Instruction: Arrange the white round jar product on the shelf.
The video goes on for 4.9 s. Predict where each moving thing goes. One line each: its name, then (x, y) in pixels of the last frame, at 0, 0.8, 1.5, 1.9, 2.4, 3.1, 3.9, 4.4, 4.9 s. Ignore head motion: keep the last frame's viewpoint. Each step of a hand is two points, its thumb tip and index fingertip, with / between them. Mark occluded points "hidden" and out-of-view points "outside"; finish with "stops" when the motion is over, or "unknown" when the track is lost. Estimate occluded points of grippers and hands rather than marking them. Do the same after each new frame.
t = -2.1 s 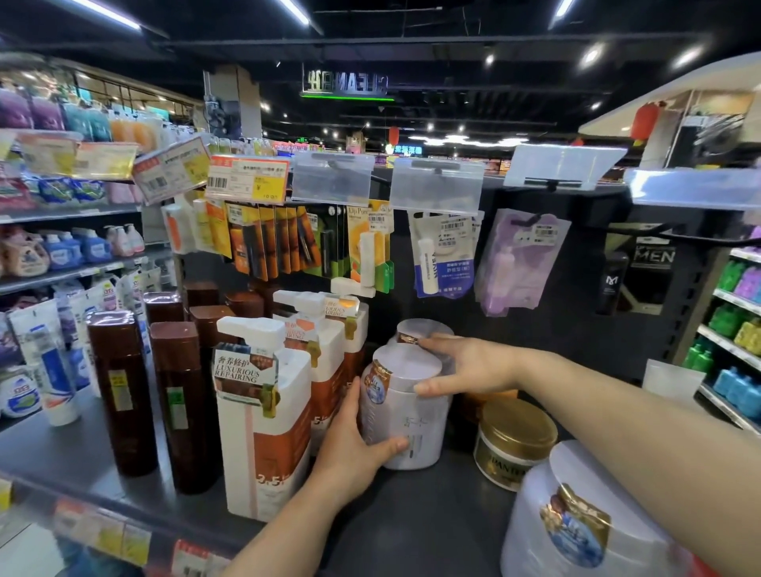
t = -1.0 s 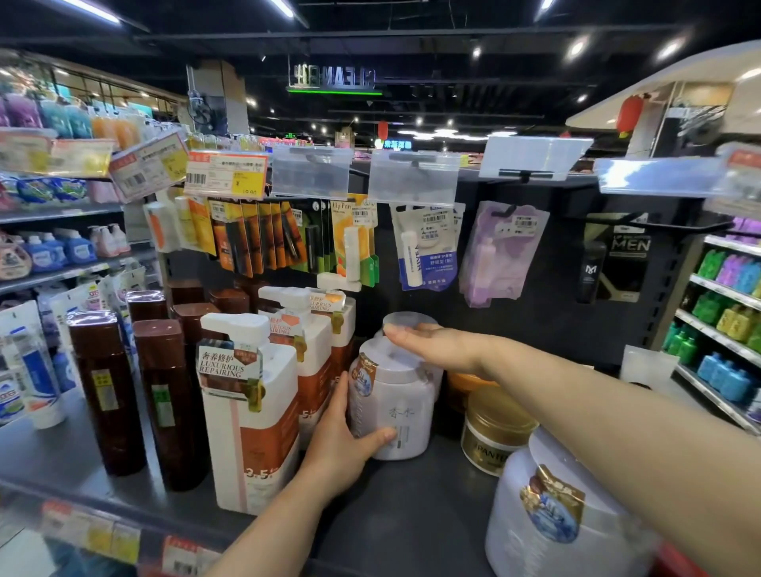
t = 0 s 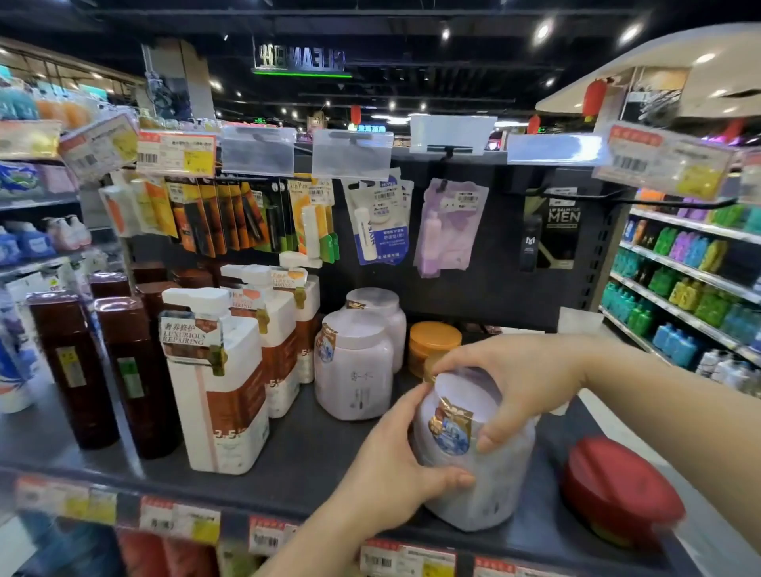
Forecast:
large white round jar: (473, 450) (336, 420) (329, 415) (328, 417) (319, 415) stops
white tube with black illustration: (529, 392) (529, 392) (529, 392) (529, 392) (529, 392) (505, 406) (470, 418) (455, 409) (357, 422)
white tube with black illustration: (577, 333) (577, 333) (577, 333) (577, 333) (577, 333) (577, 333) (568, 359) (513, 366) (429, 386)
left hand: (478, 485)/(443, 384) (351, 452)/(274, 367) (352, 451)/(281, 365) (351, 455)/(271, 367) (488, 432)/(456, 367) (521, 437)/(502, 397) (491, 442)/(483, 423) (477, 432)/(469, 409) (389, 445)/(377, 426)
right hand: (473, 443)/(425, 370) (310, 401)/(309, 337) (345, 415)/(360, 342) (350, 421)/(365, 349) (546, 379)/(562, 366) (504, 402)/(499, 378) (567, 349)/(585, 324) (505, 370)/(505, 359) (418, 399)/(418, 383)

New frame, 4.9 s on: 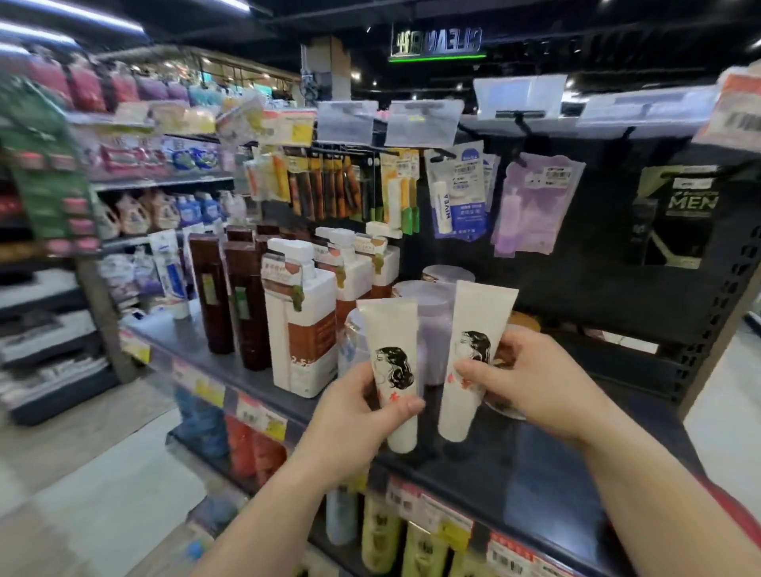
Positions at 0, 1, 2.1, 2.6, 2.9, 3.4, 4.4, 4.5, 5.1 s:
white tube with black illustration: (394, 371) (73, 286) (162, 291) (170, 289) (174, 291) (181, 292) (188, 293) (187, 292) (171, 294)
white tube with black illustration: (472, 358) (121, 295) (181, 295) (182, 292) (192, 297) (196, 298) (199, 299) (198, 298) (188, 300)
left hand: (419, 398)/(412, 380) (90, 307)/(78, 288) (152, 321)/(155, 297) (161, 318)/(167, 292) (162, 320)/(164, 308) (166, 324)/(171, 313) (167, 325)/(177, 315) (168, 324)/(177, 314) (136, 314)/(151, 289)
right hand: (455, 365)/(458, 350) (114, 302)/(111, 286) (165, 324)/(175, 306) (171, 322)/(172, 306) (177, 325)/(187, 310) (176, 326)/(197, 313) (179, 328)/(198, 321) (178, 328)/(197, 322) (168, 327)/(207, 312)

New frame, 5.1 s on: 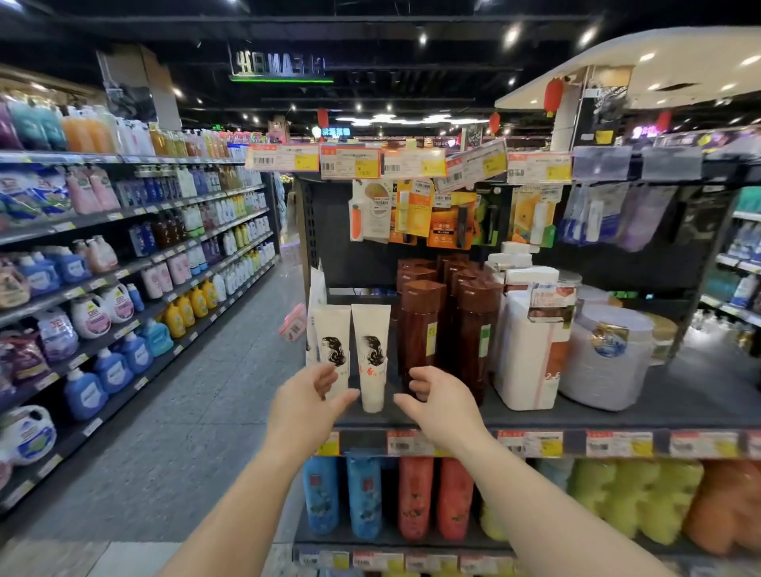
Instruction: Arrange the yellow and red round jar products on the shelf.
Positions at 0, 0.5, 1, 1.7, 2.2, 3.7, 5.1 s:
gold-lidded Pantene jar: (660, 340) (660, 340) (660, 340) (643, 340) (655, 364) (638, 387) (638, 387)
orange-yellow round jar: hidden (596, 308) (596, 308) (596, 308) (596, 308) (682, 340) (738, 373)
left hand: (356, 392)/(333, 362) (596, 409)/(571, 371) (729, 355)/(698, 312) (680, 331)/(632, 296) (713, 359)/(644, 309) (680, 332)/(635, 297) outside/(710, 330)
right hand: (394, 393)/(409, 366) (613, 412)/(607, 395) (732, 367)/(734, 350) (701, 320)/(690, 295) (696, 333)/(672, 306) (699, 354)/(655, 320) outside/(745, 336)

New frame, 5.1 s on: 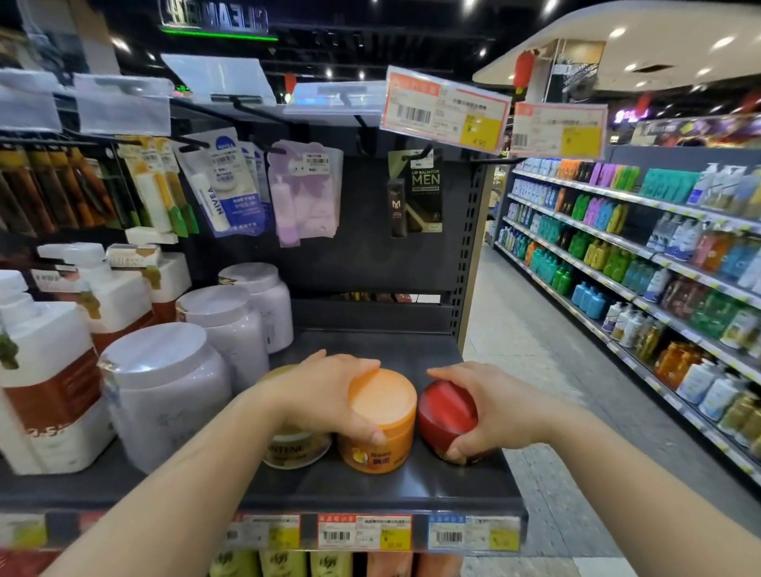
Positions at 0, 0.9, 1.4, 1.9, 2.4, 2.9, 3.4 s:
red round VS jar: (454, 421) (465, 452) (465, 452) (466, 436) (463, 430) (465, 451) (465, 451)
left hand: (387, 437)/(383, 356) (314, 427)/(324, 345) (355, 426)/(351, 349) (388, 429)/(380, 355) (389, 437)/(383, 357) (297, 441)/(321, 364) (338, 434)/(329, 349)
right hand: (444, 455)/(425, 365) (364, 444)/(362, 351) (376, 433)/(376, 343) (446, 460)/(419, 379) (437, 454)/(413, 373) (368, 449)/(358, 361) (369, 453)/(358, 364)

